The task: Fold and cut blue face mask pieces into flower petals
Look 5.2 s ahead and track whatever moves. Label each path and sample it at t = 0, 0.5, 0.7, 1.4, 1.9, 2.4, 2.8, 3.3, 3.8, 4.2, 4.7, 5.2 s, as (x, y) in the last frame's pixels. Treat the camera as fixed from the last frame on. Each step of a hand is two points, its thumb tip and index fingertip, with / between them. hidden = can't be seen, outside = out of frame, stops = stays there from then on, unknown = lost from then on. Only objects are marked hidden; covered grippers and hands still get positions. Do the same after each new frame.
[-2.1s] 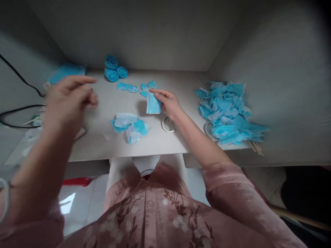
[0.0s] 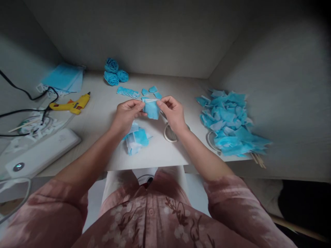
blue and white face mask piece: (151, 108) (150, 106) (150, 107) (151, 104) (146, 102) (141, 99) (144, 100) (146, 99) (144, 100) (148, 101) (149, 92) (140, 87)
left hand: (147, 103)/(144, 106) (145, 97)/(142, 103) (146, 97)/(143, 103) (140, 94)/(140, 101) (150, 105)/(152, 105) (141, 103)/(143, 95) (144, 105)/(146, 99) (151, 112)/(150, 96) (146, 106)/(145, 93) (147, 107)/(143, 89) (145, 98)/(147, 97) (140, 91)/(139, 97)
right hand: (157, 100)/(160, 105) (165, 93)/(154, 96) (157, 102)/(150, 105) (155, 102)/(156, 106) (147, 114)/(145, 111) (155, 108)/(150, 103) (152, 108)/(151, 109) (154, 105)/(154, 107) (152, 106)/(154, 100) (151, 108)/(153, 91) (150, 101)/(150, 92) (152, 99)/(151, 79)

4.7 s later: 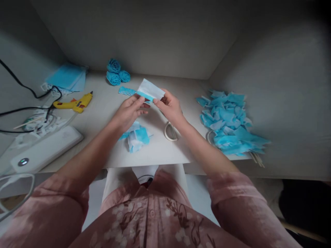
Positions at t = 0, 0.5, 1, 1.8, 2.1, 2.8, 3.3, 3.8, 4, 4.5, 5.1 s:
blue and white face mask piece: (151, 91) (142, 86) (144, 96) (144, 98) (146, 98) (146, 103) (148, 107) (147, 101) (145, 97) (147, 96) (143, 96)
left hand: (147, 96)/(148, 96) (141, 90)/(141, 96) (146, 101)/(143, 108) (145, 101)/(144, 109) (147, 101)/(145, 109) (144, 101)/(143, 107) (149, 107)/(145, 114) (144, 102)/(143, 110) (143, 99)/(142, 106) (146, 99)/(145, 106) (144, 98)/(141, 104)
right hand: (151, 99)/(151, 91) (153, 98)/(152, 79) (149, 107)/(146, 111) (148, 102)/(150, 103) (148, 103)/(147, 94) (147, 106)/(147, 102) (151, 100)/(149, 90) (153, 97)/(150, 92) (150, 100)/(151, 98) (148, 104)/(150, 107) (145, 110)/(142, 105)

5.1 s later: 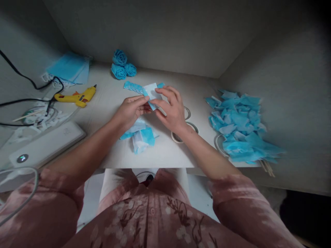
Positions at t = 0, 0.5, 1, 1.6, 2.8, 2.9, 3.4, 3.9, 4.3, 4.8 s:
blue and white face mask piece: (151, 94) (153, 93) (156, 95) (158, 99) (154, 109) (154, 109) (152, 110) (152, 108) (151, 108) (156, 105)
left hand: (152, 96)/(149, 103) (155, 99)/(153, 105) (155, 99)/(155, 106) (153, 101)/(151, 106) (155, 104)/(149, 112) (155, 104)/(149, 112) (154, 102)/(151, 108) (153, 102)/(150, 109) (153, 102)/(151, 107) (155, 101)/(151, 106)
right hand: (152, 109)/(149, 103) (155, 102)/(157, 103) (156, 100)/(160, 83) (155, 102)/(157, 87) (161, 106)/(157, 105) (161, 107)/(157, 106) (158, 106)/(154, 107) (154, 105)/(157, 109) (153, 106)/(157, 110) (155, 104)/(162, 109)

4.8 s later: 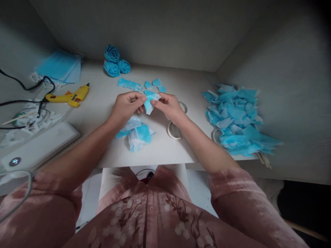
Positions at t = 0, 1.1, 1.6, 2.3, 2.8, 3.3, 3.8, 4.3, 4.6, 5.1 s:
blue and white face mask piece: (151, 101) (150, 104) (146, 96) (144, 92) (146, 94) (147, 94) (148, 96) (148, 97) (148, 99) (149, 106)
left hand: (149, 97)/(145, 103) (150, 103)/(146, 106) (146, 96)/(143, 102) (142, 93)/(139, 99) (145, 95)/(141, 101) (148, 98)/(144, 103) (149, 100)/(145, 105) (151, 103)/(147, 106) (148, 104)/(145, 106) (150, 109)/(147, 109)
right hand: (150, 101)/(157, 105) (153, 95)/(154, 101) (152, 103)/(145, 94) (151, 103)/(145, 95) (149, 103)/(146, 104) (148, 100)/(150, 101) (147, 98)/(149, 85) (148, 100)/(148, 83) (156, 89)/(150, 86) (149, 101)/(149, 101)

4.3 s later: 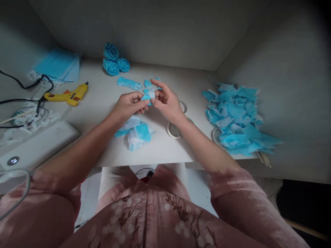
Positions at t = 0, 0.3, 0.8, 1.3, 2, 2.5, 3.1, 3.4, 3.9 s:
blue and white face mask piece: (148, 96) (147, 98) (149, 105) (147, 102) (147, 100) (146, 97) (148, 99) stops
right hand: (147, 99)/(148, 82) (156, 88)/(149, 84) (148, 100)/(148, 100) (152, 99)/(145, 100) (152, 98)/(145, 94) (154, 88)/(153, 97) (150, 96)/(155, 99) (150, 96)/(156, 100) (151, 97)/(151, 89)

